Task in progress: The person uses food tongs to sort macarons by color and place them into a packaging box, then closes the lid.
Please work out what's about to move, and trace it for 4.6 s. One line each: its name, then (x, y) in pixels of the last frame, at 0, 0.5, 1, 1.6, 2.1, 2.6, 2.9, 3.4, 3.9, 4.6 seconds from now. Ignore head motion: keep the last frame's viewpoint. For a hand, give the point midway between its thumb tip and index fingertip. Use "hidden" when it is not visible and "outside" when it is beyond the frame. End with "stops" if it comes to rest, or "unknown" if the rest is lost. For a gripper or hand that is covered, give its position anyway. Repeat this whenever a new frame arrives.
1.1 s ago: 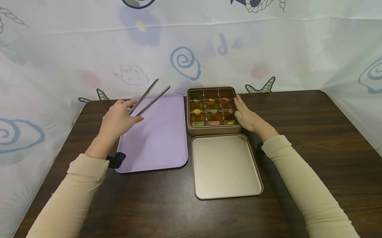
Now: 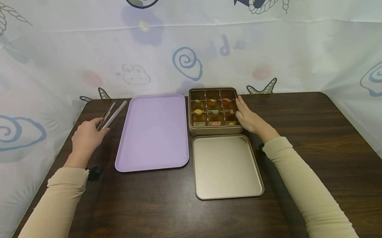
left hand: (101, 123) (100, 128) (102, 128) (129, 113) (177, 134) (189, 154) (191, 162) (188, 167) (186, 164) unknown
right hand: (231, 104) (231, 104) (231, 104) (230, 105) (232, 106) (239, 132) (244, 152) (249, 161) (252, 161) unknown

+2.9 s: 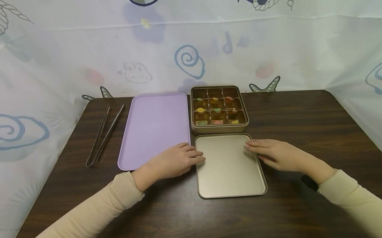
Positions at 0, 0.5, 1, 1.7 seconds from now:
right hand: (247, 151) (252, 160) (255, 160) unknown

